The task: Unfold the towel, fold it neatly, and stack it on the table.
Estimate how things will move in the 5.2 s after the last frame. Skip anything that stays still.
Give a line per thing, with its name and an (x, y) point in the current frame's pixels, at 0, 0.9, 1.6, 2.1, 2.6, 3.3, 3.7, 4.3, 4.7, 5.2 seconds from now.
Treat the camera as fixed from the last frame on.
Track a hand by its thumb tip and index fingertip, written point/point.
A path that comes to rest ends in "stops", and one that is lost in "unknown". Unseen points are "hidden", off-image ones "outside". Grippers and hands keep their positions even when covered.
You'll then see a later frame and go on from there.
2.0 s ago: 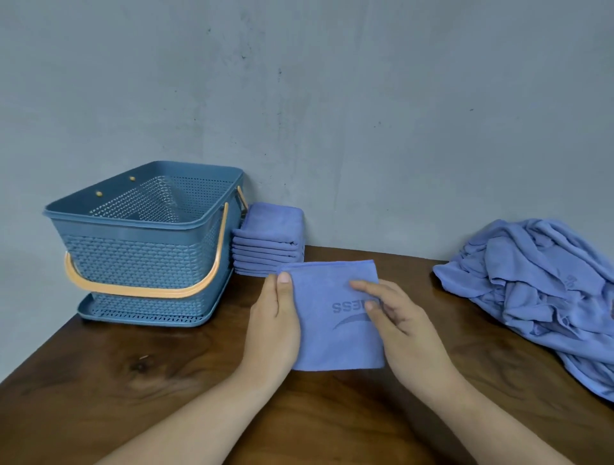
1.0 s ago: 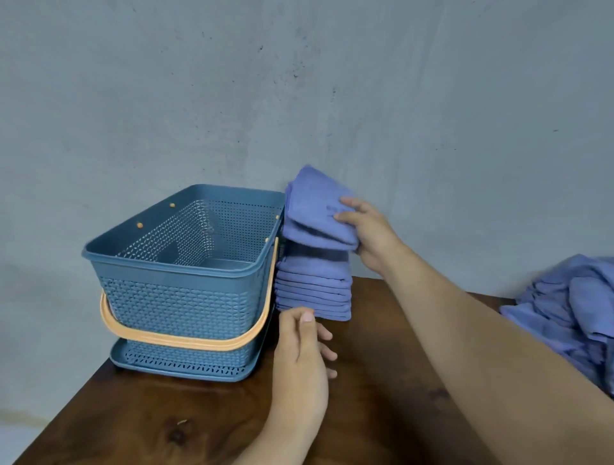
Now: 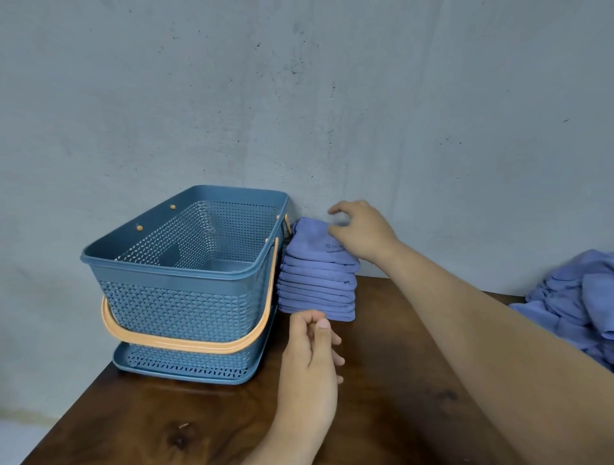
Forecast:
blue towel: hidden hidden hidden hidden hidden (598, 377) (553, 385) (570, 452) outside (488, 457)
left hand: (321, 317)/(332, 318) (339, 326)/(349, 329) (418, 396)/(422, 398) (470, 402)/(474, 400) (473, 402)/(471, 397) (473, 377)/(486, 361) (474, 375)/(485, 361) (540, 416)/(530, 464) (491, 392)/(507, 387) (437, 357)/(414, 367)
right hand: (330, 228)/(328, 212) (374, 286)/(367, 269) outside outside outside (573, 398)/(558, 397) (537, 437)/(505, 386) (563, 400)/(557, 374) (538, 455)/(508, 446) (557, 410)/(545, 388)

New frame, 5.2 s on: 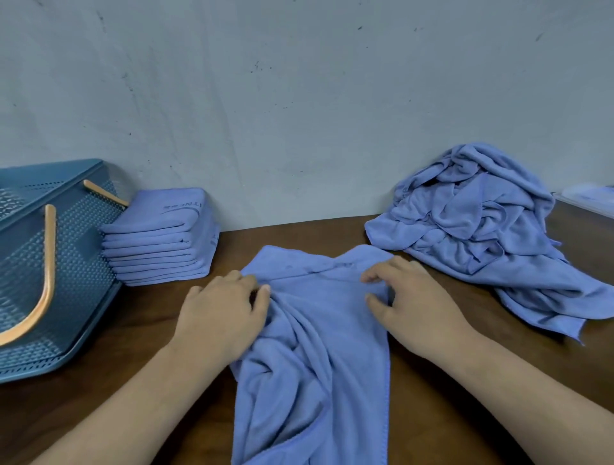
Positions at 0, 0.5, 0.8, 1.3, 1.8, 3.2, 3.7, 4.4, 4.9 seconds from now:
blue towel: (315, 357) (308, 342) (319, 324) (324, 327) (341, 365) (325, 361) (352, 366) (335, 295) (325, 316)
left hand: (265, 285)/(254, 301) (272, 293)/(258, 266) (289, 268)/(267, 244) (277, 264)/(283, 266) (296, 344)/(304, 320) (210, 269)/(220, 287) (293, 362)/(303, 356) (196, 248)/(194, 232) (286, 334)/(276, 297)
right hand: (371, 299)/(362, 284) (378, 278)/(357, 256) (379, 249)/(364, 233) (375, 252)/(366, 248) (388, 385)/(397, 379) (425, 341)/(422, 341) (424, 326)/(403, 332) (395, 197)/(385, 207) (343, 299)/(336, 271)

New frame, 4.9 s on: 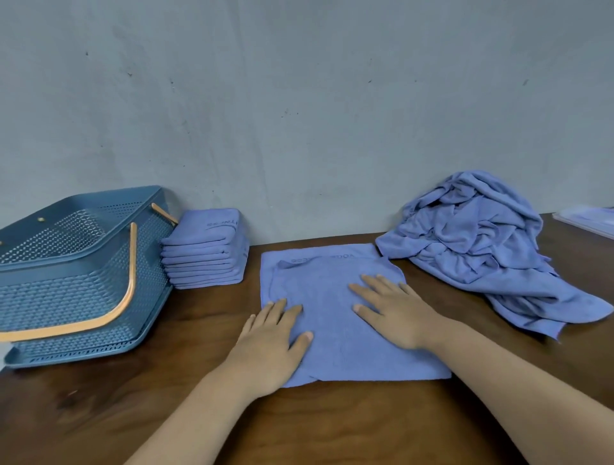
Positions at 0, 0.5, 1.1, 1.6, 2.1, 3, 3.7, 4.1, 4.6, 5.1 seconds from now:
blue towel: (341, 316) (351, 383) (354, 368) (348, 365) (347, 365) (340, 357) (342, 360) (344, 363) stops
left hand: (309, 328)/(300, 300) (312, 359)/(277, 397) (283, 317)/(289, 320) (270, 301)/(267, 277) (274, 303)/(275, 281) (258, 286)/(270, 279) (252, 295)/(263, 273) (254, 293)/(246, 280) (245, 293)/(244, 291) (267, 367)/(241, 386)
right hand: (356, 302)/(350, 280) (378, 371)/(364, 331) (403, 299)/(422, 309) (391, 290)/(385, 277) (400, 293)/(387, 280) (383, 280)/(377, 275) (380, 282)/(374, 270) (357, 301)/(348, 284) stops

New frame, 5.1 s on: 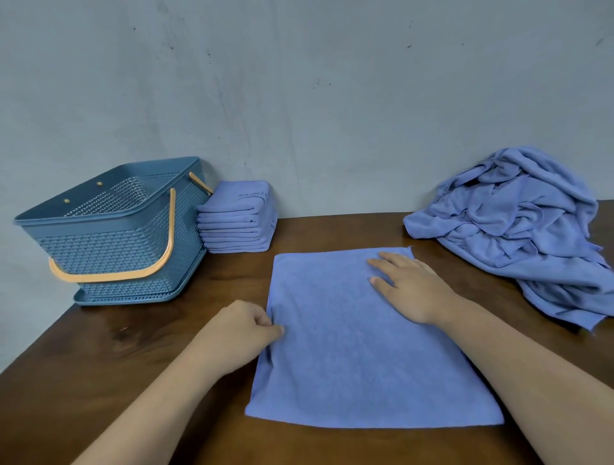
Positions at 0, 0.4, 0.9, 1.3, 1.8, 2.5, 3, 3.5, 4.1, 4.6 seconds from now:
blue towel: (357, 336) (356, 334) (357, 321) (353, 298) (342, 293) (346, 295) (346, 295) (346, 295) (346, 295) (353, 297)
left hand: (284, 325)/(260, 340) (262, 326)/(256, 320) (354, 294)/(339, 262) (341, 267)/(330, 248) (273, 308)/(258, 333) (294, 284)/(292, 270) (319, 279)/(307, 253) (315, 284)/(312, 262) (350, 371)/(340, 348) (353, 365)/(340, 364)
right hand: (374, 275)/(370, 257) (373, 275)/(370, 257) (361, 276)/(370, 247) (367, 253)/(368, 235) (346, 302)/(339, 275) (336, 320)/(337, 273) (340, 310)/(341, 270) (379, 286)/(384, 257) (354, 356)/(345, 295) (353, 359)/(336, 308)

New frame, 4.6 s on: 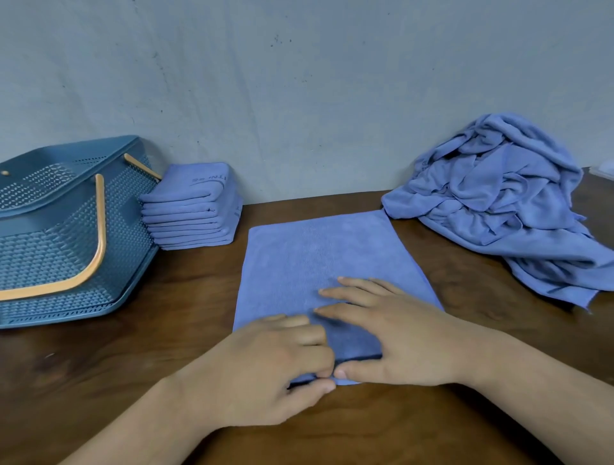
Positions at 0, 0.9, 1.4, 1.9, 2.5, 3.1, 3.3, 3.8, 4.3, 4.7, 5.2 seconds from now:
blue towel: (331, 292) (332, 283) (339, 307) (338, 297) (337, 300) (335, 298) (335, 298) (333, 301) stops
left hand: (335, 377)/(320, 377) (281, 351)/(271, 347) (242, 342)/(240, 354) (251, 265)/(251, 250) (245, 275)/(255, 274) (253, 286)/(260, 268) (254, 285)/(260, 263) (258, 312)/(217, 337) (242, 333)/(213, 347) (330, 297)/(327, 265) (298, 297)/(281, 257)
right hand: (334, 370)/(312, 307) (417, 311)/(421, 318) (431, 306)/(426, 314) (395, 247)/(390, 226) (401, 255)/(390, 253) (407, 266)/(387, 249) (401, 268)/(387, 247) (358, 295)/(350, 260) (357, 297)/(349, 261) (330, 319)/(334, 263) (363, 301)/(360, 254)

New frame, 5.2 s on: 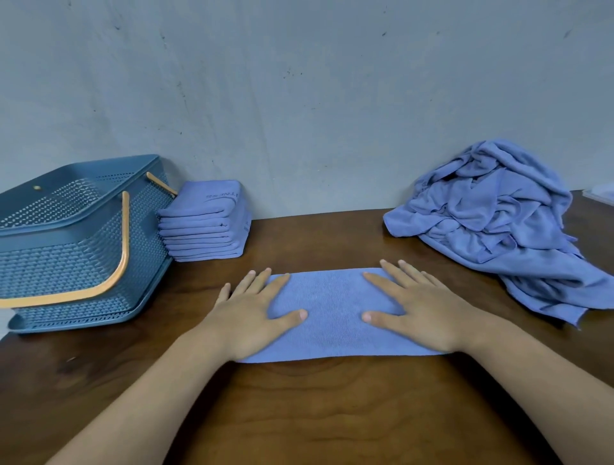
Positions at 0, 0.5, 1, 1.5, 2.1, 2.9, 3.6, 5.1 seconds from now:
blue towel: (336, 314) (350, 325) (350, 334) (346, 322) (340, 319) (331, 315) (282, 323) (287, 325)
left hand: (305, 309)/(289, 271) (369, 327)/(363, 281) (373, 336)/(363, 283) (366, 320)/(354, 275) (296, 336)/(296, 289) (263, 333)/(261, 282) (253, 329)/(240, 265) (262, 327)/(261, 280)
right hand: (366, 314)/(364, 270) (383, 302)/(378, 273) (390, 298)/(400, 291) (385, 304)/(379, 262) (384, 299)/(385, 271) (360, 268)/(345, 235) (261, 310)/(261, 264) (302, 300)/(314, 264)

